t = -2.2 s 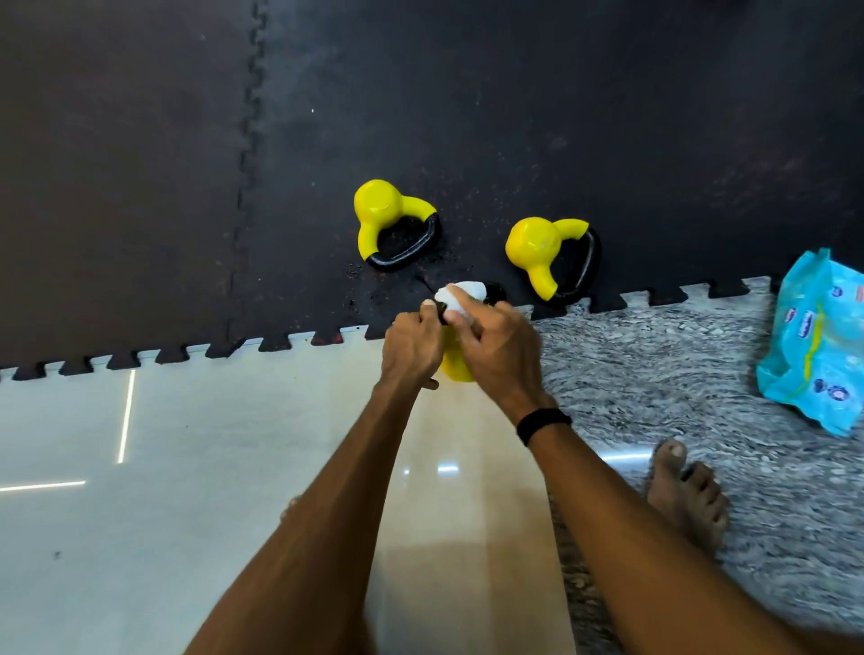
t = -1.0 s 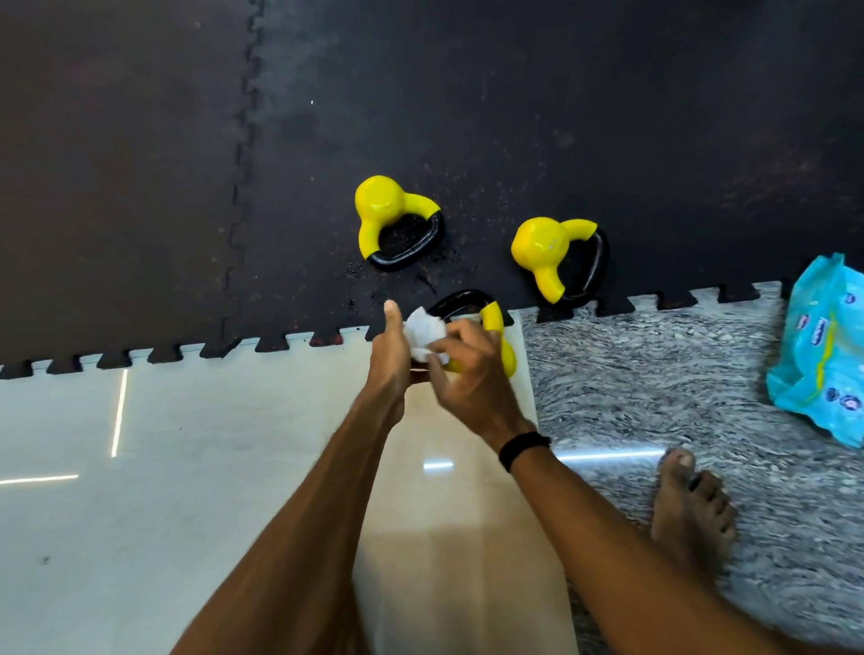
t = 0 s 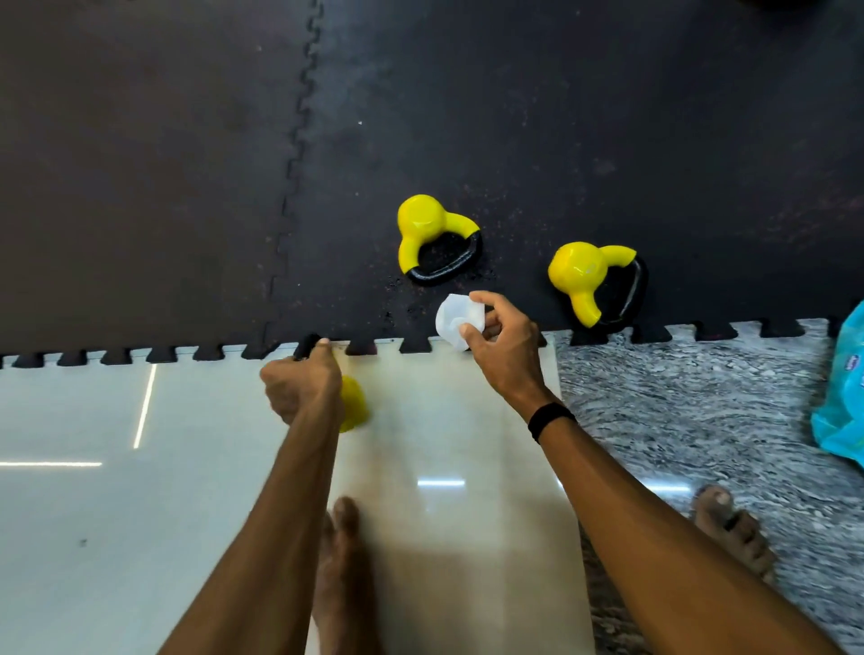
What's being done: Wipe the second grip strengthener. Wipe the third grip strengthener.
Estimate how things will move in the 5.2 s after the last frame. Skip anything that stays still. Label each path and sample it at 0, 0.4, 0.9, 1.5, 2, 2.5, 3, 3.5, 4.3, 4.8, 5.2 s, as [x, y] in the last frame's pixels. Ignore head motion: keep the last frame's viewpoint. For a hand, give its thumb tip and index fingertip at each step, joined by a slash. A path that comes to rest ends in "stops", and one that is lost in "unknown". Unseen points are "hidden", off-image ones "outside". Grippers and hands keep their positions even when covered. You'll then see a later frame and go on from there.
yellow kettlebell-shaped grip strengthener with black handle: [340, 394] [269, 370] [308, 355] stops
yellow kettlebell-shaped grip strengthener with black handle: [433, 236] [433, 236] [433, 236] [422, 234] [459, 300] [433, 312] [440, 309] [461, 300] [458, 301] stops
white wet wipe: [459, 320] [401, 335] [430, 292] [488, 265] [505, 280] [436, 280] [444, 280] [479, 264] [479, 275] [481, 287] [487, 298]
left hand: [327, 337]/[304, 366] [322, 335]/[319, 343] [380, 306]/[347, 302] [451, 291]/[440, 269] [468, 289]/[465, 280] [388, 240]/[430, 253] [385, 230]/[421, 244] [450, 235]/[451, 282] [439, 242]/[431, 294] [432, 245]/[430, 298] [432, 265]/[419, 301]
right hand: [465, 325]/[473, 295] [409, 343]/[414, 313] [442, 302]/[450, 279] [496, 278]/[508, 254] [520, 280]/[520, 265] [426, 274]/[426, 278] [460, 263]/[459, 276] [496, 243]/[486, 247] [497, 258]/[485, 258] [488, 277]/[472, 286] [483, 275]/[481, 287]

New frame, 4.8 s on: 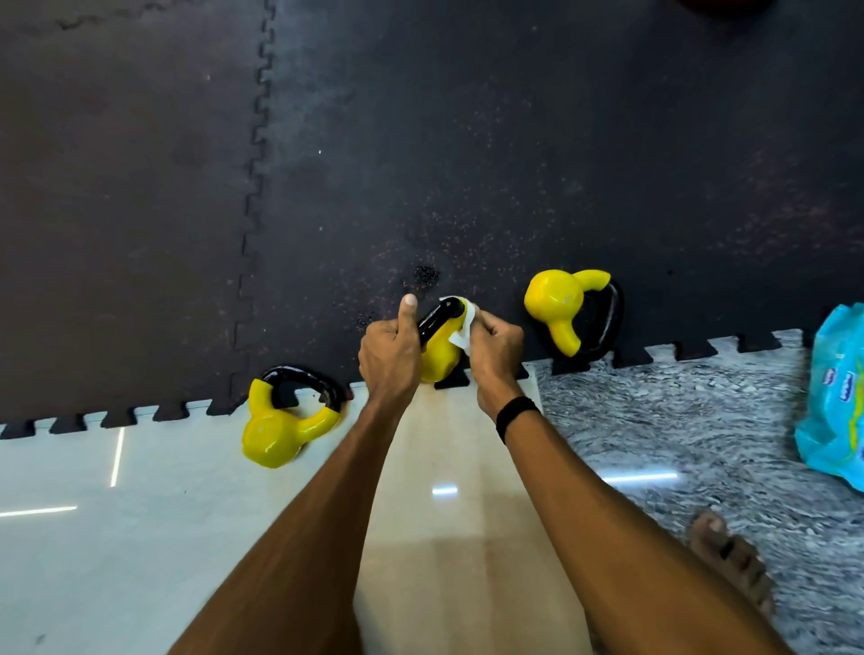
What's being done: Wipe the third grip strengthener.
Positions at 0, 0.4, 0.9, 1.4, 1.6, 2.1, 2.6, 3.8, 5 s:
yellow kettlebell-shaped grip strengthener with black handle: [437, 343] [437, 349] [437, 365] [435, 365] [432, 358] [415, 353] [415, 328] [447, 394] [446, 396]
white wet wipe: [462, 324] [469, 338] [468, 352] [461, 382] [454, 385] [415, 391] [394, 364] [471, 345] [461, 341]
left hand: [407, 290]/[409, 345] [409, 309]/[397, 351] [421, 314]/[413, 339] [446, 307]/[423, 315] [452, 295]/[416, 323] [439, 285]/[418, 316] [372, 281]/[421, 324] [370, 321]/[456, 356] [360, 326]/[452, 347]
right hand: [469, 313]/[453, 323] [463, 313]/[462, 328] [452, 354]/[466, 354] [442, 371]/[465, 381] [440, 370]/[458, 388] [414, 387]/[421, 396] [397, 351]/[386, 358] [461, 347]/[475, 344] [454, 342]/[456, 339]

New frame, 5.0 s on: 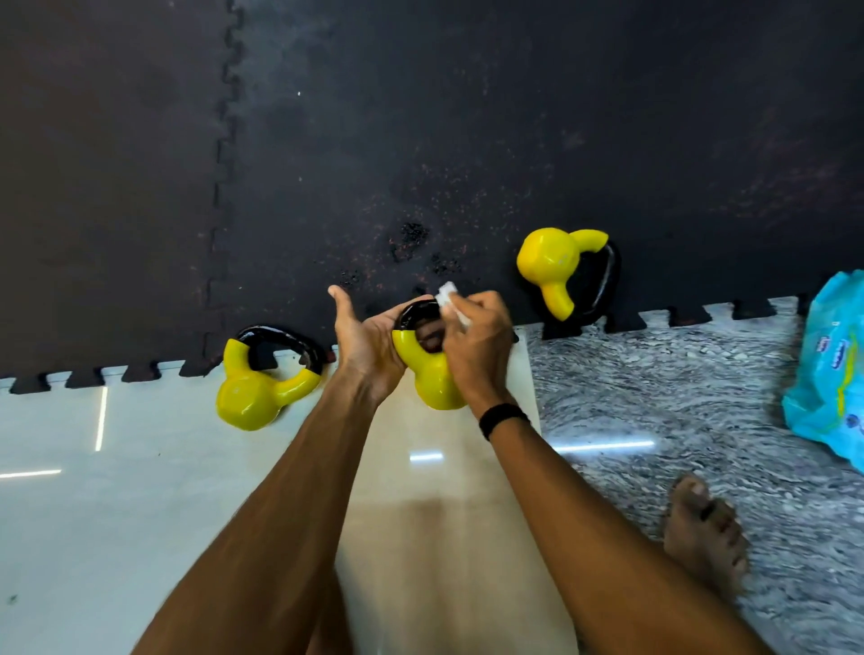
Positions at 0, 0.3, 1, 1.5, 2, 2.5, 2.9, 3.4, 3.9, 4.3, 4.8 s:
yellow kettlebell-shaped grip strengthener with black handle: [433, 359] [441, 357] [437, 361] [440, 363] [441, 357] [443, 358] [446, 369] [428, 375] [445, 364] [453, 369] [453, 365]
white wet wipe: [451, 303] [483, 312] [413, 310] [425, 308] [462, 312] [490, 339] [490, 349] [455, 339] [454, 333] [453, 324] [453, 311]
left hand: [343, 284]/[441, 309] [341, 283]/[436, 303] [340, 282]/[436, 305] [346, 279]/[440, 304] [345, 280]/[435, 304] [440, 301]/[436, 306] [423, 294]/[416, 335] [387, 321]/[396, 351] [405, 312]/[412, 346] [416, 303]/[415, 341] [416, 299]/[418, 336]
right hand: [444, 303]/[446, 301] [477, 313]/[482, 303] [413, 327]/[409, 303] [442, 315]/[455, 313] [476, 311]/[487, 311] [501, 342]/[512, 341] [469, 344]/[482, 341] [437, 347]/[453, 330] [453, 325]/[442, 309] [446, 333]/[425, 301] [450, 338]/[432, 299]

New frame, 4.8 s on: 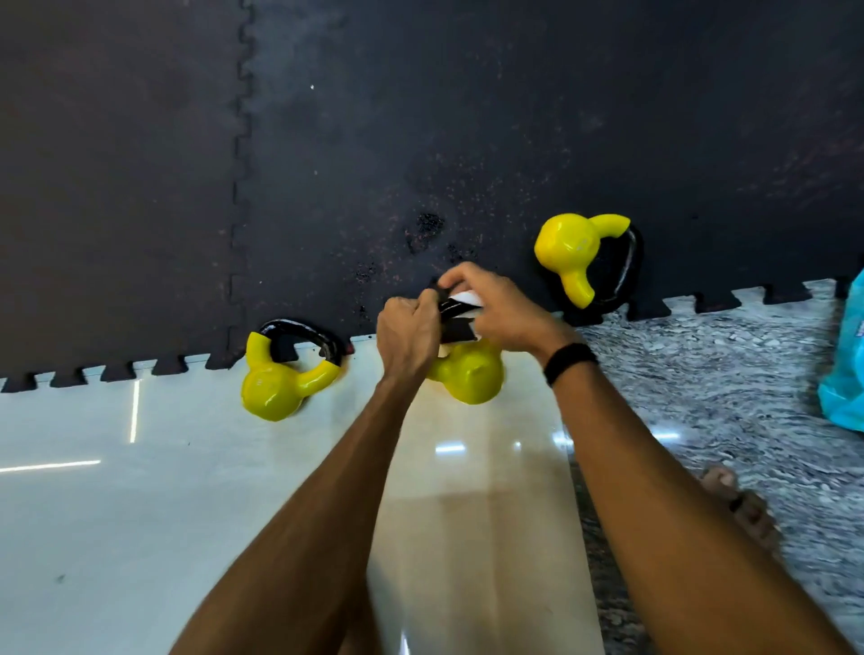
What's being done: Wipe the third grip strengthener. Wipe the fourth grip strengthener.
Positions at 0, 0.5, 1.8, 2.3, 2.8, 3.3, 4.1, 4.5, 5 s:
yellow kettlebell-shaped grip strengthener with black handle: [467, 354] [382, 334] [299, 312] stops
yellow kettlebell-shaped grip strengthener with black handle: [586, 255] [586, 255] [582, 254] [583, 250] [538, 314] [550, 334] [496, 359] [499, 380] [497, 377]
white wet wipe: [466, 300] [455, 299] [554, 307] [531, 310] [550, 316] [600, 325] [562, 321] [497, 310] [523, 334]
left hand: [429, 288]/[431, 326] [312, 315]/[329, 324] [410, 301]/[353, 263] [500, 341]/[520, 273] [536, 315]/[525, 265] [558, 346]/[541, 306] [492, 380]/[470, 326] [495, 387]/[482, 332] [483, 365]/[475, 326]
right hand: [464, 327]/[445, 288] [470, 293]/[449, 274] [571, 292]/[561, 296] [540, 301]/[536, 309] [544, 309]/[529, 319] [582, 311]/[572, 323] [554, 302]/[540, 300] [503, 328]/[492, 302] [530, 333]/[514, 332]

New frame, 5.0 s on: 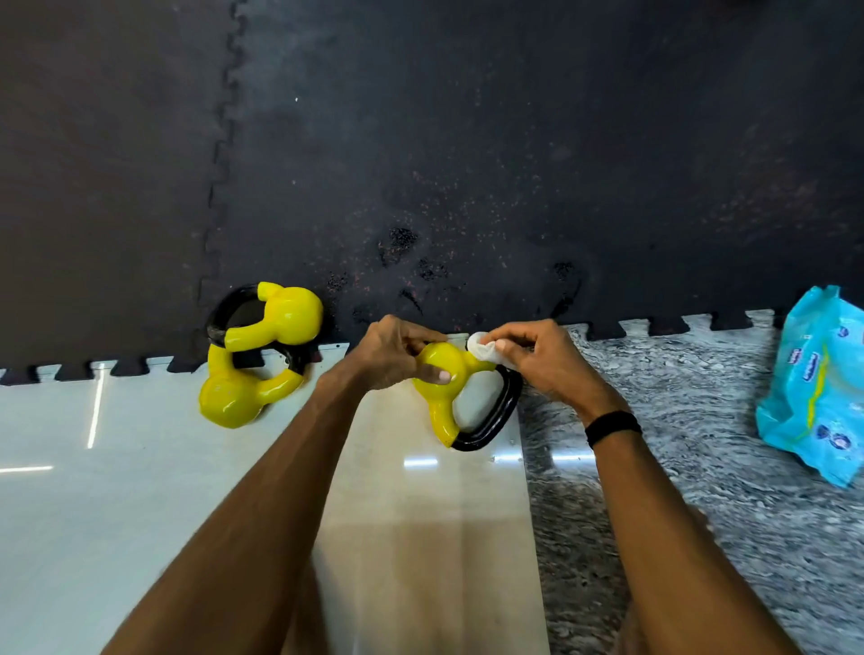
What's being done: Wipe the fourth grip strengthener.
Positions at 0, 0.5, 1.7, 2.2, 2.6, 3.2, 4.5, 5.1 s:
yellow kettlebell-shaped grip strengthener with black handle: [462, 390] [460, 391] [441, 392] [453, 409] [457, 410] [470, 394] [475, 385] [461, 379]
white wet wipe: [487, 350] [488, 366] [484, 383] [498, 383] [510, 387] [513, 366] [514, 370] [493, 341]
left hand: [448, 378]/[443, 340] [443, 367]/[443, 338] [439, 360]/[439, 339] [442, 375]/[432, 363] [445, 380]/[421, 383] [449, 383]/[420, 395] [452, 371]/[448, 364] [419, 355]/[410, 342]
right hand: [494, 349]/[480, 347] [475, 391]/[477, 368] [443, 408]/[469, 405] [480, 408]/[499, 397] [474, 399]/[491, 403] [485, 376]/[506, 382] [509, 371]/[528, 386] [497, 349]/[509, 345]

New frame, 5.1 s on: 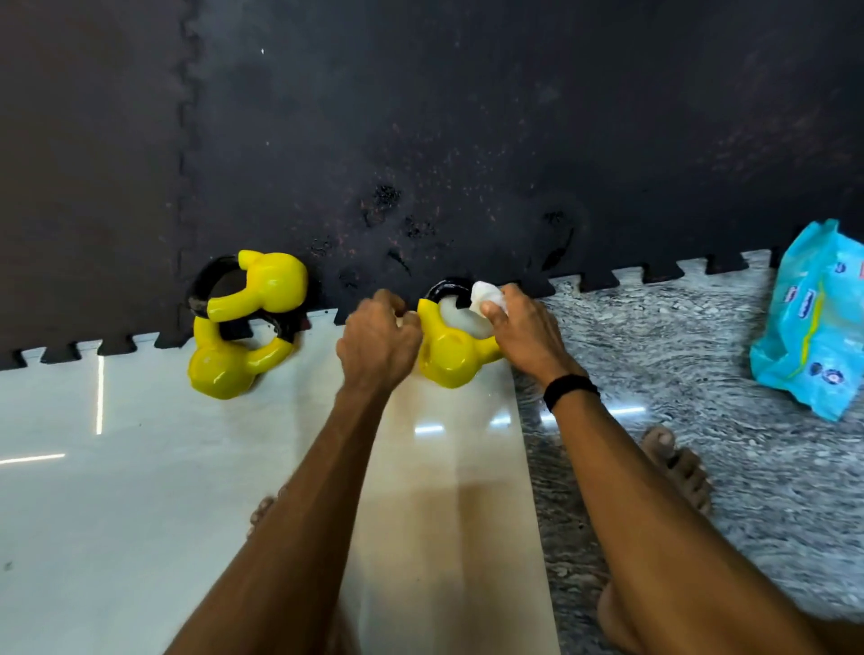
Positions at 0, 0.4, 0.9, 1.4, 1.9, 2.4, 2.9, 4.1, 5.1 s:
yellow kettlebell-shaped grip strengthener with black handle: [455, 338] [445, 357] [441, 380] [433, 364] [439, 361] [445, 362] [453, 358] [455, 340] [457, 346]
white wet wipe: [486, 297] [438, 299] [437, 318] [473, 332] [457, 313] [482, 319] [469, 317] [483, 299] [468, 300]
left hand: [411, 314]/[401, 303] [420, 326]/[425, 319] [420, 343]/[427, 345] [400, 309]/[405, 343] [404, 306]/[411, 344] [384, 279]/[413, 308] [444, 298]/[465, 311] [398, 270]/[456, 288] [436, 292]/[442, 291]
right hand: [490, 304]/[502, 301] [435, 306]/[432, 294] [443, 327]/[437, 306] [470, 343]/[468, 363] [461, 321]/[464, 310] [481, 319]/[460, 333] [478, 315]/[477, 303] [515, 292]/[508, 291] [480, 308]/[479, 283]

